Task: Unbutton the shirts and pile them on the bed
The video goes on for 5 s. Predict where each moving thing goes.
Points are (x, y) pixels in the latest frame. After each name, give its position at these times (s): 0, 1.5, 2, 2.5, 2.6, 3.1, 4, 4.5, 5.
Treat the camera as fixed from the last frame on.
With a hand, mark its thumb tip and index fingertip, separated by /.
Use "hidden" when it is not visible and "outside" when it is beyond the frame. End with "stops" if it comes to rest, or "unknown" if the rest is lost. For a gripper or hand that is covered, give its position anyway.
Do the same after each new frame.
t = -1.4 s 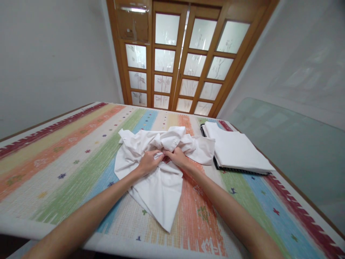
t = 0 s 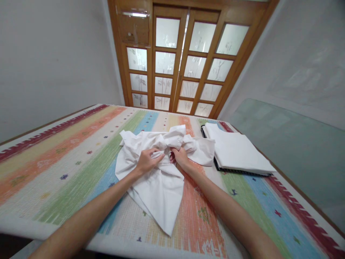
white shirt: (162, 162) (86, 90) (105, 123) (106, 126) (105, 126) (98, 130) stops
white shirt: (238, 150) (238, 150) (238, 150) (238, 147) (238, 147) (225, 140) (178, 169) (178, 165) (172, 163)
left hand: (164, 155)/(162, 155) (95, 98)/(73, 86) (126, 135)/(114, 130) (120, 133)/(107, 124) (120, 132)/(105, 125) (119, 132)/(107, 124) (173, 144)/(167, 139) (162, 132)/(157, 137) (154, 130)/(149, 126)
right hand: (171, 149)/(170, 153) (179, 146)/(174, 145) (215, 142)/(214, 141) (214, 150)/(218, 150) (216, 148)/(219, 149) (232, 126)/(230, 127) (167, 143)/(168, 148) (178, 139)/(180, 146) (183, 137)/(181, 143)

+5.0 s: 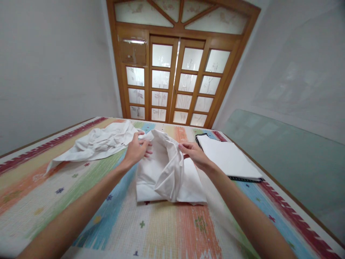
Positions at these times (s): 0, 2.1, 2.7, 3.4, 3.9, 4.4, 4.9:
white shirt: (167, 169) (155, 166) (163, 155) (168, 166) (162, 155) (163, 155) (169, 167)
left hand: (151, 140)/(147, 137) (149, 158)/(159, 145) (118, 132)/(115, 122) (132, 155)/(128, 159) (128, 129)/(128, 135) unknown
right hand: (178, 146)/(176, 152) (153, 161)/(149, 157) (199, 144)/(201, 142) (182, 157)/(181, 152) (187, 125)/(187, 125) (211, 129)/(211, 125) (159, 153)/(166, 157)

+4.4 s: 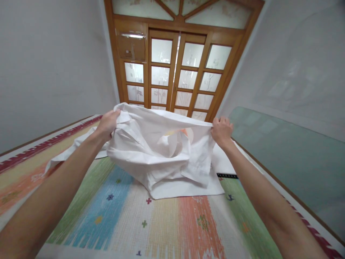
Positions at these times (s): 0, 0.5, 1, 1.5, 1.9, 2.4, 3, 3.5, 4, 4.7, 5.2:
white shirt: (164, 155) (171, 171) (176, 165) (176, 163) (176, 162) (177, 166) (178, 166) (179, 169) (176, 168) stops
right hand: (214, 128)/(213, 123) (161, 153)/(168, 157) (167, 166)/(169, 167) (169, 167)/(171, 169) (167, 170)/(169, 173) (172, 164)/(172, 167) (167, 155)/(167, 167) (169, 156)/(173, 164) (164, 163)/(165, 168) (163, 164)/(166, 169) (162, 166)/(164, 171)

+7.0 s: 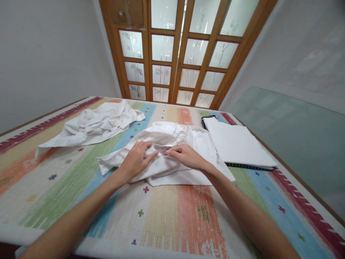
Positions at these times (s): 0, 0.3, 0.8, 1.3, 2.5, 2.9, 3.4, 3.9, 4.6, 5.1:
white shirt: (167, 155) (167, 154) (167, 157) (168, 157) (168, 157) (171, 149) (166, 150) (164, 156) (153, 156) (156, 154)
left hand: (156, 152)/(154, 146) (153, 154)/(149, 156) (162, 161)/(159, 161) (159, 161)/(155, 168) (161, 166)/(160, 172) (136, 144)/(139, 144) (158, 152)/(163, 145) (154, 141)/(153, 145) (141, 133)/(135, 127) (163, 157)/(166, 150)
right hand: (167, 151)/(164, 157) (163, 153)/(159, 157) (160, 153)/(165, 163) (158, 157)/(164, 167) (160, 155)/(166, 164) (201, 125)/(200, 129) (178, 161)/(170, 155) (177, 170)/(178, 170) (165, 163)/(171, 163) (166, 151)/(172, 156)

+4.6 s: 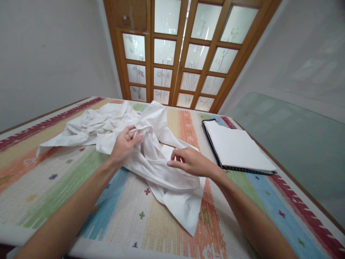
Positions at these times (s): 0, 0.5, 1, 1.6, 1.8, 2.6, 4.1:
left hand: (145, 135)/(138, 128) (166, 159)/(168, 152) (163, 155)/(168, 156) (166, 159)/(164, 161) (166, 159)/(163, 162) (162, 159)/(162, 163) (153, 155)/(152, 156)
right hand: (167, 165)/(173, 165) (169, 153)/(174, 159) (168, 152)/(171, 162) (165, 156)/(169, 165) (166, 155)/(169, 163) (165, 157)/(167, 164) (167, 151)/(171, 160)

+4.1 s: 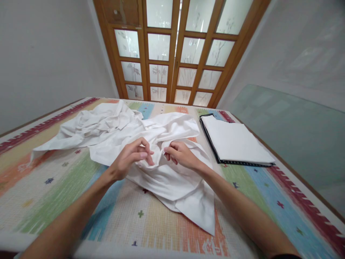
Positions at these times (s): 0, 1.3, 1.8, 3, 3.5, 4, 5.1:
white shirt: (159, 156) (158, 155) (158, 156) (159, 170) (122, 121) hidden (99, 118)
left hand: (148, 153)/(148, 154) (162, 160)/(159, 167) (165, 161)/(163, 169) (150, 182)/(160, 152) (87, 110)/(78, 102) unknown
right hand: (164, 149)/(168, 158) (162, 151)/(169, 164) (161, 153)/(168, 167) (159, 187)/(150, 181) (187, 159)/(180, 144) (187, 168)/(180, 159) (216, 151)/(219, 146)

